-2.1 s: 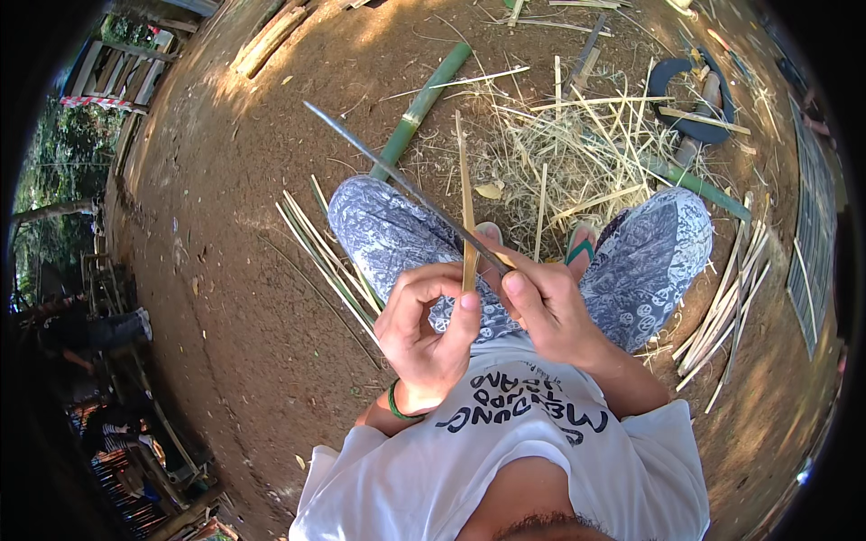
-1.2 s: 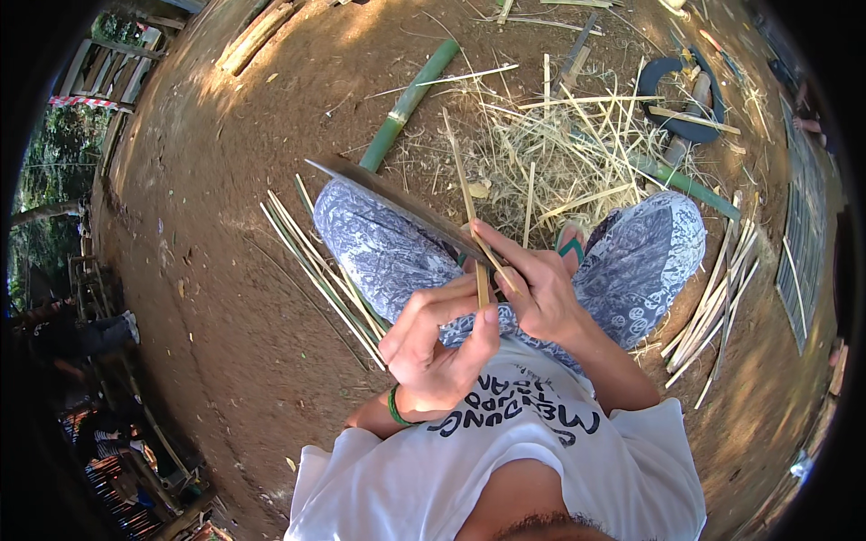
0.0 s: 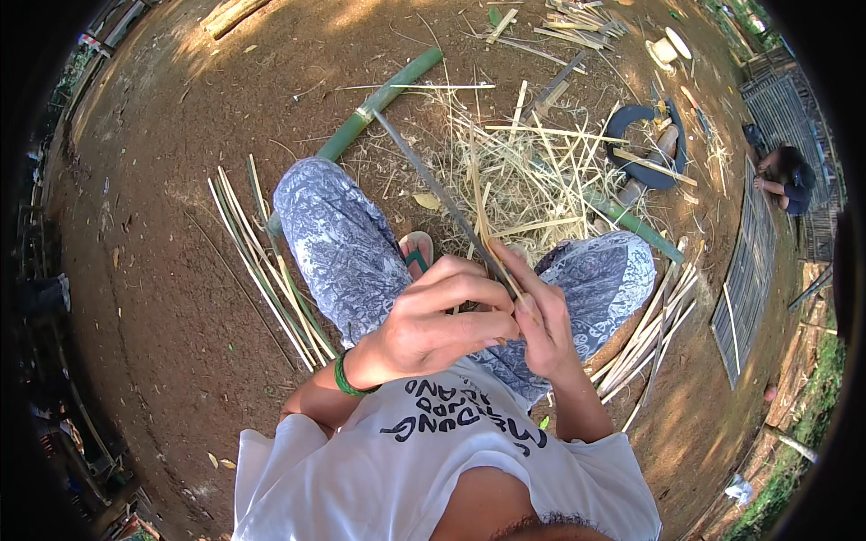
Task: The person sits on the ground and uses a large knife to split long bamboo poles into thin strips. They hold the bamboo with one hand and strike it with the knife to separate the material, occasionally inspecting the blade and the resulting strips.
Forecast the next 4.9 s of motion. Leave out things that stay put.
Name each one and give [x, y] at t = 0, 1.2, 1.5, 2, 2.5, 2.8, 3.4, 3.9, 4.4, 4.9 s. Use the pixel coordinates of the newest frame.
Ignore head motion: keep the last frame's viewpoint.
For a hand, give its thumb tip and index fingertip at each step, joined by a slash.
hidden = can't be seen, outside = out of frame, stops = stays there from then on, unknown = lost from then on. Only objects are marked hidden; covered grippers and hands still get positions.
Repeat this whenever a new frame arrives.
large machete with wooden handle: [453, 210] [506, 207] [530, 188] [437, 218] [469, 235] [467, 243] [540, 241] [589, 268] [577, 290] [600, 287]
long flat bamboo strip: [482, 223] [531, 252] [529, 228] [510, 200] [526, 161] [546, 168] [626, 195] [655, 269] [643, 275] [658, 273]
left hand: [497, 345]/[510, 328] [530, 353]/[555, 336] [514, 357]/[532, 344] [429, 315]/[436, 239] [467, 291]/[492, 262] [464, 268]/[488, 266] [536, 272]/[555, 300] [580, 335]/[591, 305] [560, 354]/[573, 313] [527, 369]/[553, 316]
right hand: [516, 293]/[500, 243] [540, 275]/[523, 250] [563, 258]/[530, 249] [513, 267]/[504, 219] [512, 271]/[538, 208] [514, 276]/[543, 213] [580, 286]/[612, 264] [600, 316]/[625, 308] [595, 326]/[619, 310] [621, 328]/[656, 316]

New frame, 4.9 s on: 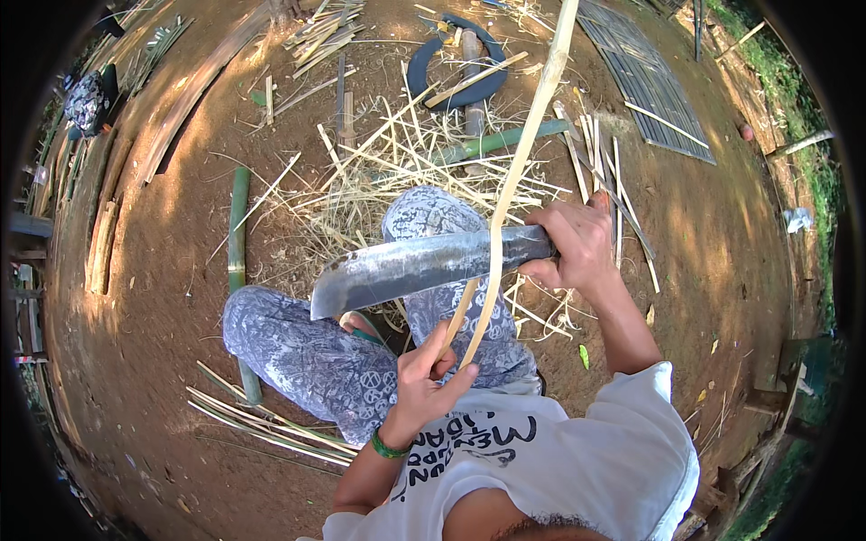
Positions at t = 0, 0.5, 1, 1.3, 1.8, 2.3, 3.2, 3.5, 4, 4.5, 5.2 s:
large machete with wooden handle: [457, 257] [442, 259] [424, 213] [420, 195] [412, 210] [400, 109] [363, 225] [365, 219] [355, 176] [360, 152] [334, 253]
long flat bamboo strip: [511, 183] [483, 160] [442, 144] [432, 133] [408, 133] [415, 131] [364, 153] [365, 150] [362, 135] [355, 158] [265, 278]
left hand: [473, 367]/[450, 311] [468, 378]/[445, 318] [450, 382]/[430, 331] [441, 383]/[422, 338] [436, 381]/[416, 339] [399, 365]/[395, 302] [377, 271]/[371, 237] [380, 287]/[370, 251] [383, 289]/[371, 253] [381, 306]/[364, 270] [131, 347]/[198, 245]
right hand: [508, 271]/[540, 223] [497, 269]/[537, 213] [489, 229]/[536, 188] [491, 219]/[541, 180] [481, 237]/[542, 192] [470, 146]/[500, 130] [395, 230]/[426, 194] [406, 199]/[439, 174] [400, 191]/[438, 173] [390, 169]/[430, 153] [351, 275]/[375, 291]

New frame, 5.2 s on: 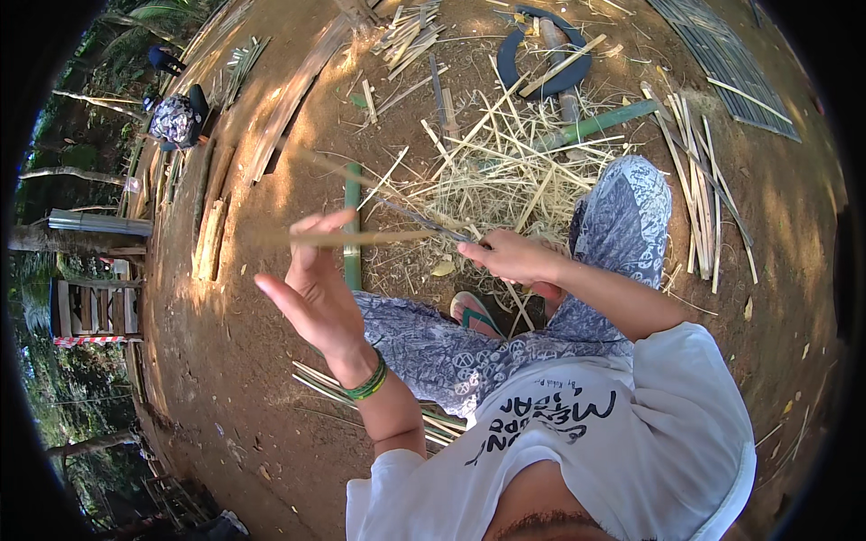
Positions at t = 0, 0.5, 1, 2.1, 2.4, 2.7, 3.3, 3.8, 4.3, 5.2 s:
large machete with wooden handle: [447, 231] [439, 214] [444, 206] [418, 211] [445, 207] [429, 229] [390, 236] [435, 223] stops
long flat bamboo strip: [386, 237] [396, 183] [389, 154] [393, 197] [398, 193] [408, 196] [387, 218] [393, 201] [382, 198] [377, 200]
left hand: [260, 285]/[325, 213] [365, 103]/[378, 47] [322, 78]/[383, 70] [259, 276]/[324, 225] [268, 272]/[330, 223] [281, 280]/[342, 228] [262, 311]/[317, 256] [268, 290]/[324, 244] [258, 271]/[315, 227] [257, 276]/[318, 237]
right hand: [462, 250]/[485, 267] [452, 227]/[475, 244] [456, 222]/[480, 239] [456, 235]/[465, 266] [460, 236]/[472, 266] [462, 240]/[475, 266] [444, 251]/[456, 273] [451, 249]/[465, 263] [446, 243]/[464, 267] [453, 249]/[470, 279]

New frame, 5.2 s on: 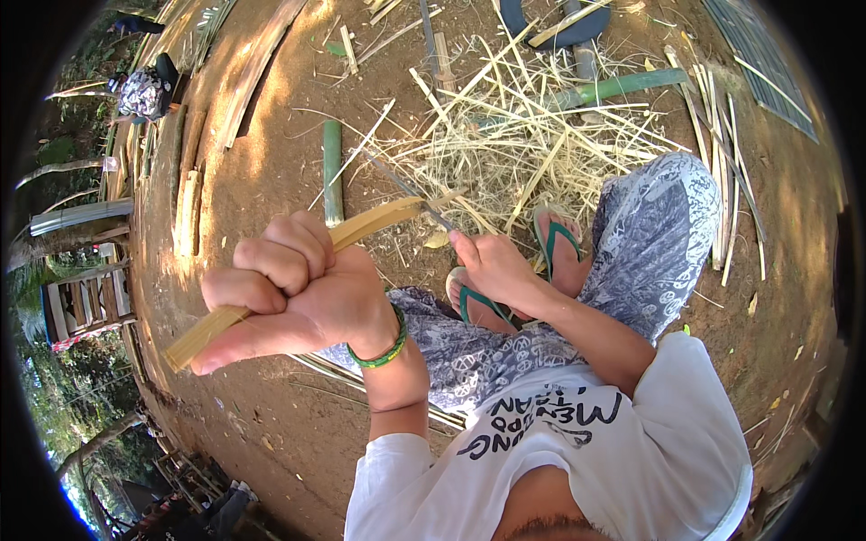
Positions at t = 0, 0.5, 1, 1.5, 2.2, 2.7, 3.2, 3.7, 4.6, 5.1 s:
large machete with wooden handle: [426, 208] [429, 208] [430, 207] [439, 203] [425, 224] [463, 204] [452, 133] outside outside outside
long flat bamboo strip: [349, 231] [332, 249] [356, 242] [384, 236] [385, 244] [321, 241] [317, 294] [440, 54] [558, 69] [544, 81]
left hand: [203, 387]/[271, 301] [192, 364]/[260, 277] [214, 292]/[286, 265] [236, 325]/[312, 287] [250, 306]/[320, 287] [187, 307]/[255, 290] [197, 497]/[234, 457] [169, 436]/[157, 375] [518, 168]/[540, 134] [521, 182]/[524, 147]
right hand: [454, 242]/[472, 273] [451, 229]/[466, 264] [447, 236]/[460, 267] [457, 236]/[474, 255] [456, 237]/[475, 256] [482, 230]/[492, 242] [438, 147]/[425, 167] outside outside outside

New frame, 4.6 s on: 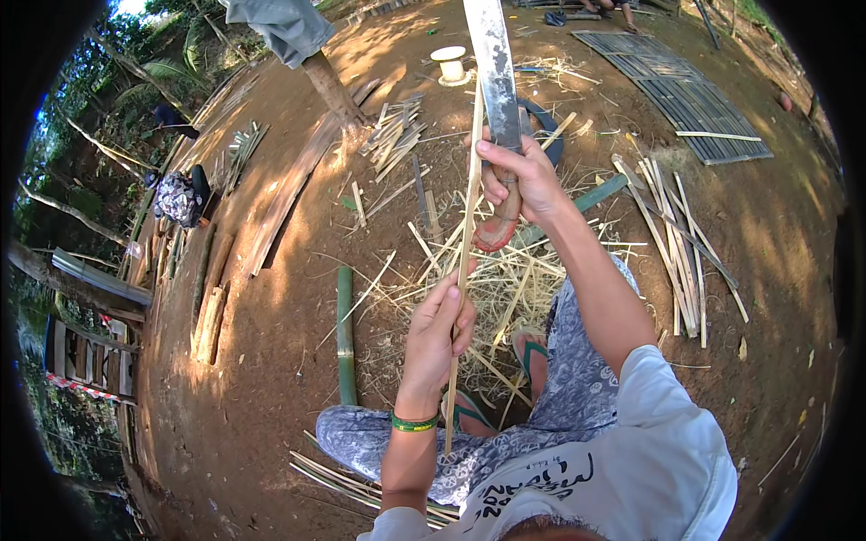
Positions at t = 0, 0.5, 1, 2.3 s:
large machete with wooden handle: [501, 108] [492, 113] [514, 111] [498, 136]
long flat bamboo strip: [470, 223] [465, 232] [473, 245] [463, 272]
left hand: [453, 289]/[471, 266] [461, 299]/[466, 277] [461, 363]/[465, 336] [438, 397]/[454, 370]
right hand: [480, 145]/[472, 145] [477, 152]/[454, 148] [479, 140]/[481, 140] [464, 153]/[471, 159]

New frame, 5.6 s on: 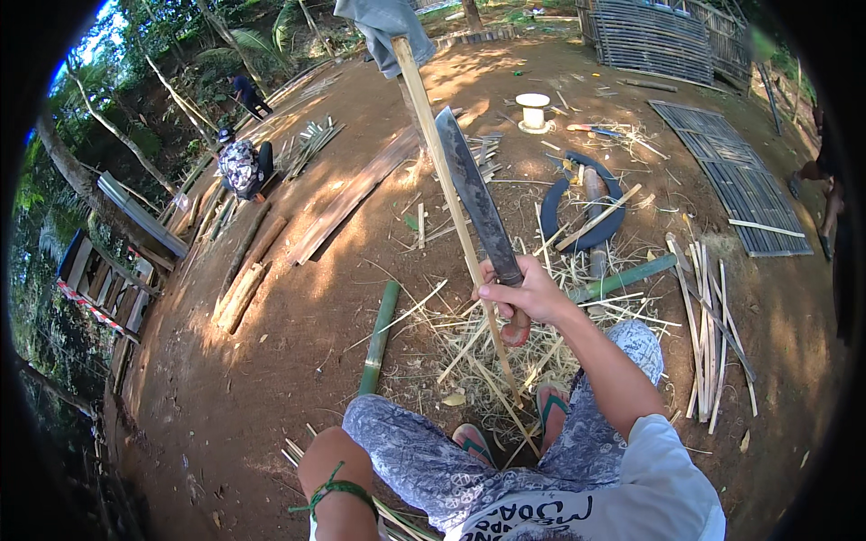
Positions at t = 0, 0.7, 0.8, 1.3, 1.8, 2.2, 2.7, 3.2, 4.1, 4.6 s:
large machete with wooden handle: [487, 227] [465, 255] [470, 247] [445, 317] [449, 349] [459, 350] [462, 352] stops
long flat bamboo strip: [453, 210] [412, 272] [409, 274] [435, 366] [458, 389] [463, 391] stops
right hand: [480, 291]/[476, 280] [469, 306]/[463, 292] [476, 296]/[468, 285] [502, 382]/[461, 355] [498, 399]/[460, 381] [512, 408]/[472, 390] [518, 411]/[476, 393] [525, 414]/[480, 394] stops

